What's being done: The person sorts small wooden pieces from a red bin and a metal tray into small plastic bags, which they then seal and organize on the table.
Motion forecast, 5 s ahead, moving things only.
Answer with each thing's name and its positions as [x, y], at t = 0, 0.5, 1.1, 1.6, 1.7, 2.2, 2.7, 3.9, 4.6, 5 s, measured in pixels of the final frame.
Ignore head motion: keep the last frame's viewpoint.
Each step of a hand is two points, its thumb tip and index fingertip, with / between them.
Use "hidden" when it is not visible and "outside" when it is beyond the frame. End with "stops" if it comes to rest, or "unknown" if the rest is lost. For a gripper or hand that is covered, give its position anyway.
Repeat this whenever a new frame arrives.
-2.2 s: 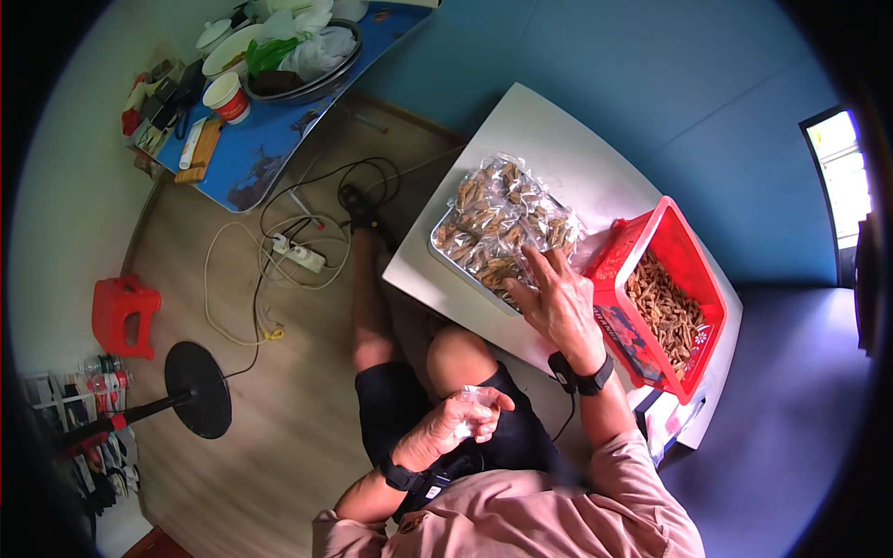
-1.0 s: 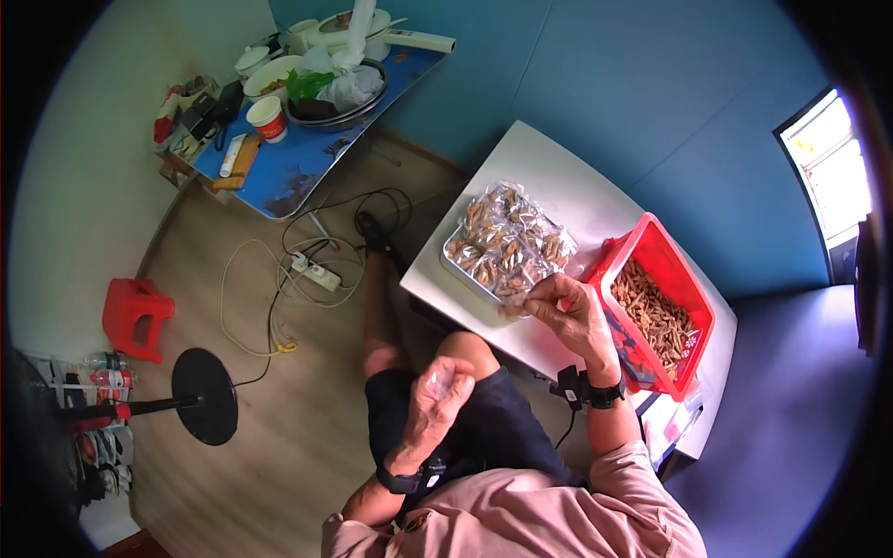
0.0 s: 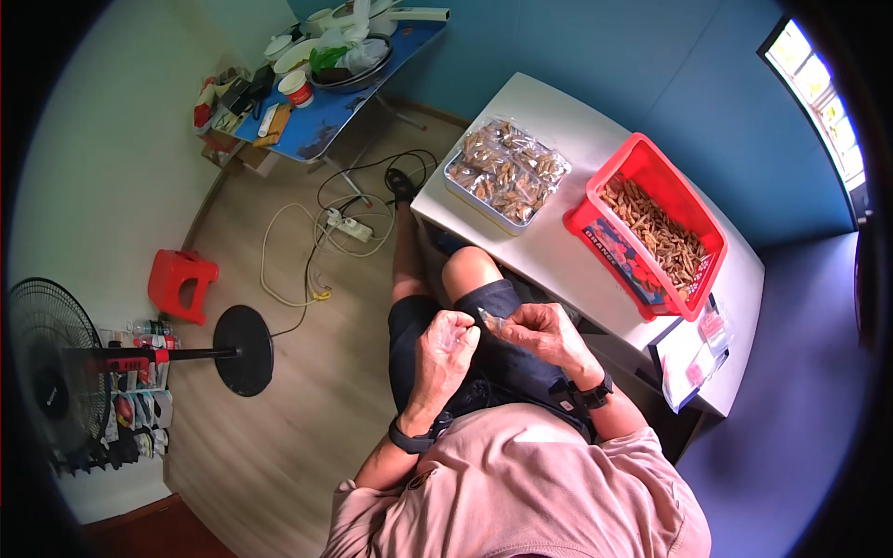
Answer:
bunch of empty clear plastic bags: [452, 333] [471, 340] [471, 348] [468, 337] [468, 333] [493, 305] [632, 211] [556, 230] [517, 267] [493, 274]
small clear zip bag: [490, 321] [494, 323] [495, 330] [498, 323] [496, 320] [532, 310] [672, 223] [642, 192] [658, 192] [658, 193]
left hand: [478, 328]/[474, 330] [500, 337]/[489, 346] [489, 341]/[483, 338] [483, 331]/[484, 328] [485, 327]/[487, 327] [527, 310]/[526, 307] [650, 210]/[650, 222] [580, 220]/[583, 230] [529, 239]/[531, 246] [495, 248]/[515, 264]
right hand: [504, 331]/[506, 336] [498, 348]/[499, 344] [505, 335]/[505, 337] [497, 345]/[495, 346] [506, 334]/[502, 332] [550, 298]/[544, 300] [696, 220]/[690, 224] [654, 176]/[657, 182] [666, 176]/[667, 179] [674, 175]/[677, 184]

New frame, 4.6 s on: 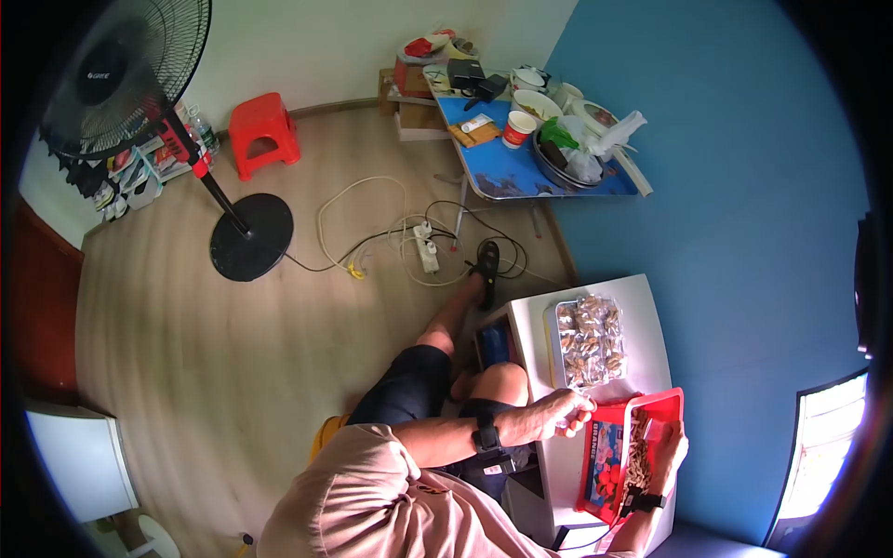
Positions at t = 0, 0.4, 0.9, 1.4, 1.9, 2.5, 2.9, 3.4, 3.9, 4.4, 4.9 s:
bunch of empty clear plastic bags: [569, 414] [558, 408] [529, 435] [503, 448] [515, 414] [514, 389] [514, 388] [514, 383] [515, 395] [499, 426] [500, 426]
small clear zip bag: [659, 431] [661, 432] [548, 430] hidden hidden hidden hidden hidden hidden hidden hidden
small clear zip bag: hidden hidden hidden hidden hidden [588, 375] [588, 374] [595, 371] [542, 404] [517, 438] [515, 434]
left hand: [591, 405]/[589, 410] [573, 396]/[574, 414] [551, 391]/[560, 430] [525, 444]/[526, 447] [512, 435]/[539, 423] [520, 399]/[529, 403] [521, 400]/[529, 405] [529, 395]/[528, 397] [536, 406]/[531, 410] [521, 439]/[512, 440] [518, 435]/[509, 438]
right hand: [672, 426]/[670, 428] [678, 429]/[675, 435] [570, 426]/[571, 423] [529, 431]/[537, 424] [564, 404]/[577, 391] [585, 374]/[597, 372] [587, 373]/[591, 376] [592, 377]/[592, 380] [552, 409]/[553, 401] [515, 441]/[515, 445] [512, 442]/[510, 446]

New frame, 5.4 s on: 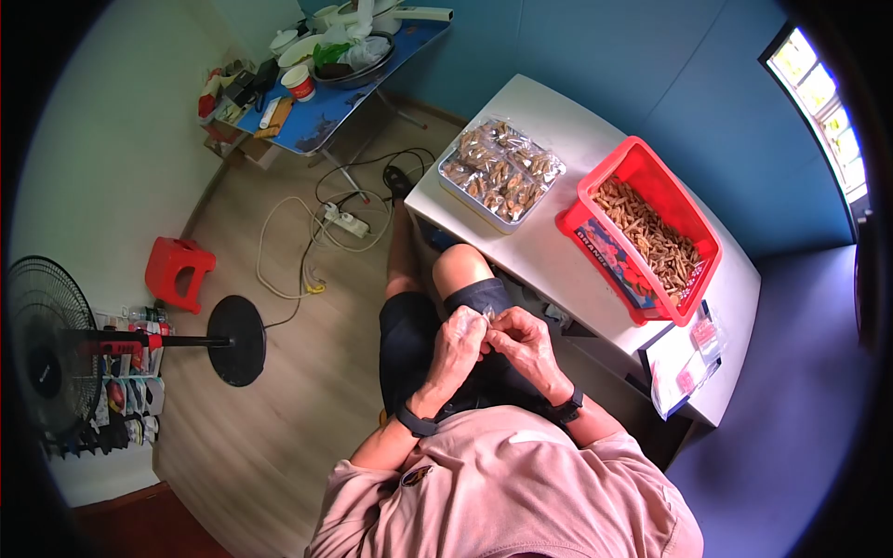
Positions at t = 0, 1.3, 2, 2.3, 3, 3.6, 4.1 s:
bunch of empty clear plastic bags: [465, 325] [569, 233] [619, 182] [622, 189] [522, 245] [460, 356] [469, 364]
small clear zip bag: [488, 318] [611, 247] [659, 169] [653, 182] [630, 181] [474, 337] hidden
left hand: [483, 319]/[485, 330] [594, 246]/[588, 234] [644, 185]/[642, 186] [633, 182]/[639, 188] [531, 208]/[552, 225] [443, 306]/[494, 324] [487, 356]/[504, 352]
right hand: [489, 334]/[494, 336] [634, 246]/[629, 252] [678, 162]/[678, 171] [667, 172]/[666, 174] [645, 174]/[647, 183] [478, 319]/[476, 312] [481, 326]/[472, 301]

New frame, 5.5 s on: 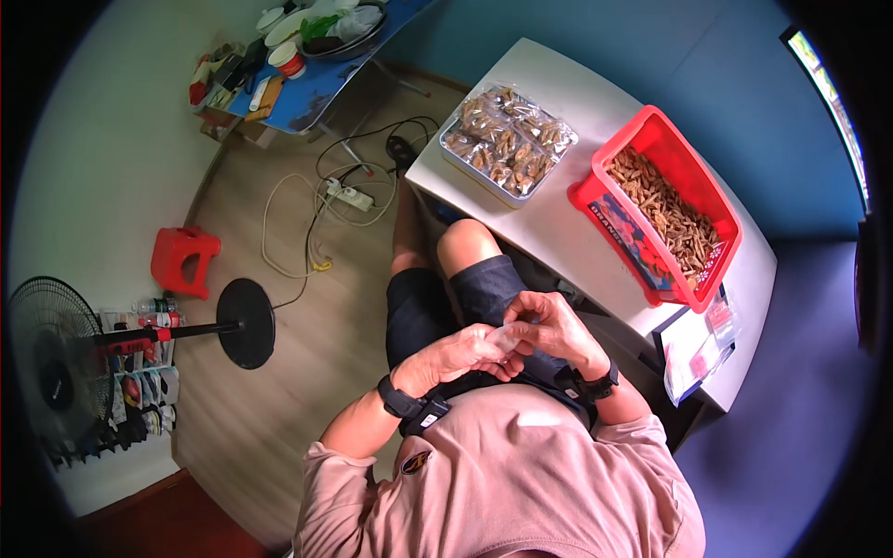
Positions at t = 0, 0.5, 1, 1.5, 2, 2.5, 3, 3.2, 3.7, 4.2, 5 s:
bunch of empty clear plastic bags: [501, 343] [488, 352] [487, 353] [480, 341] [475, 347] [473, 350] [480, 351] [475, 350] [474, 348] [476, 319] [459, 260]
left hand: [507, 355]/[525, 354] [502, 360]/[520, 360] [499, 364]/[517, 364] [497, 345]/[511, 349] [468, 300]/[500, 338] [493, 345]/[501, 353] [496, 355]/[511, 355] [491, 354]/[506, 351] [492, 351]/[503, 354] [478, 340]/[491, 334] [467, 272]/[467, 267]
right hand: [511, 328]/[510, 325] [501, 344]/[498, 331] [500, 328]/[502, 336] [544, 275]/[540, 287] [492, 328]/[492, 321] [491, 330]/[492, 323] [486, 332]/[486, 324] [487, 329]/[481, 320] [489, 331]/[487, 323] [489, 308]/[487, 300] [491, 144]/[494, 105]

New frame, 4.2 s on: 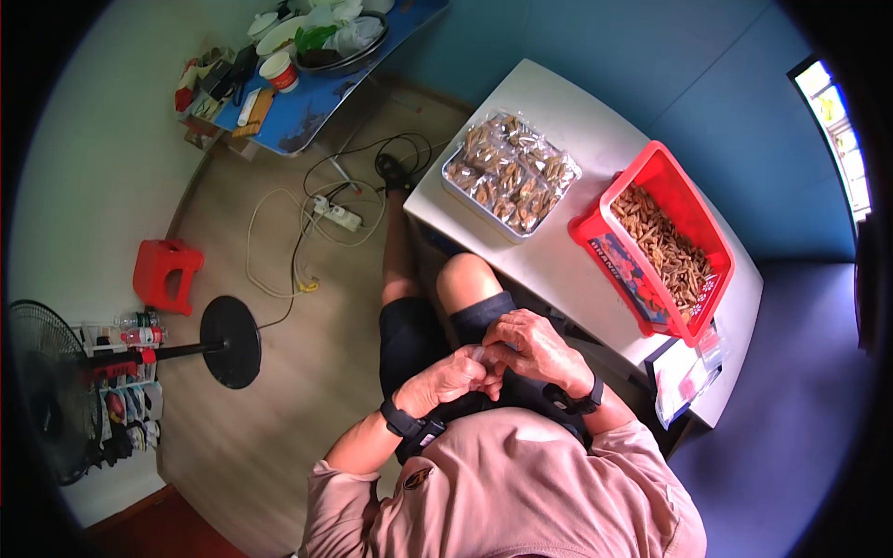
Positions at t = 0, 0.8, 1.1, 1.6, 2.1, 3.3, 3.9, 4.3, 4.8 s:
bunch of empty clear plastic bags: [481, 360] [464, 302] [463, 296] [467, 295] [458, 290] [446, 113] [461, 250] [467, 335] [519, 278]
small clear zip bag: hidden hidden hidden hidden hidden hidden [507, 251] [509, 340] [556, 290]
small clear bag of wood pieces: hidden hidden hidden hidden hidden hidden [500, 271] [504, 337] [541, 268]
left hand: [483, 380]/[495, 374] [473, 315]/[473, 309] [472, 307]/[473, 306] [475, 305]/[476, 307] [463, 302]/[466, 303] [467, 119]/[468, 125] [497, 246]/[500, 248] [497, 339]/[498, 342] [542, 281]/[539, 276]
right hand: [495, 350]/[493, 342] [498, 179]/[503, 138] [496, 173]/[499, 146] [504, 175]/[508, 150] [494, 159]/[500, 124] [512, 246]/[507, 220] [523, 254]/[514, 239] [536, 336]/[525, 328] [573, 293]/[577, 289]

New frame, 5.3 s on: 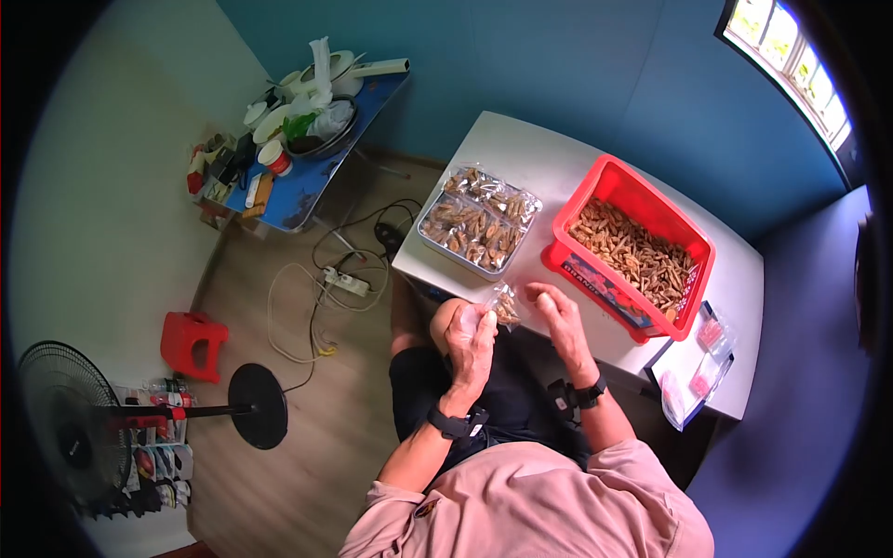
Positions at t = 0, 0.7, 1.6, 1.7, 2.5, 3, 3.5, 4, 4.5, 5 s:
bunch of empty clear plastic bags: [470, 319] [449, 364] [430, 381] [433, 377] [430, 369] [459, 352] [583, 243] [562, 241] [521, 266] [458, 300]
small clear zip bag: [525, 301] [486, 349] [457, 368] [461, 364] [461, 366] [490, 354] [627, 246] [620, 204] [615, 203] [611, 203]
left hand: [492, 312]/[489, 313] [470, 358]/[477, 362] [457, 376]/[458, 380] [459, 375]/[459, 379] [453, 365]/[453, 367] [481, 362]/[485, 349] [599, 244]/[600, 236] [560, 223]/[582, 241] [541, 271]/[542, 269] [465, 293]/[479, 294]
right hand: [537, 298]/[530, 291] [497, 352]/[497, 354] [474, 362]/[482, 343] [466, 372]/[471, 368] [463, 379]/[462, 372] [508, 346]/[497, 344] [645, 242]/[643, 243] [635, 185]/[631, 186] [622, 190]/[618, 192] [628, 192]/[629, 202]

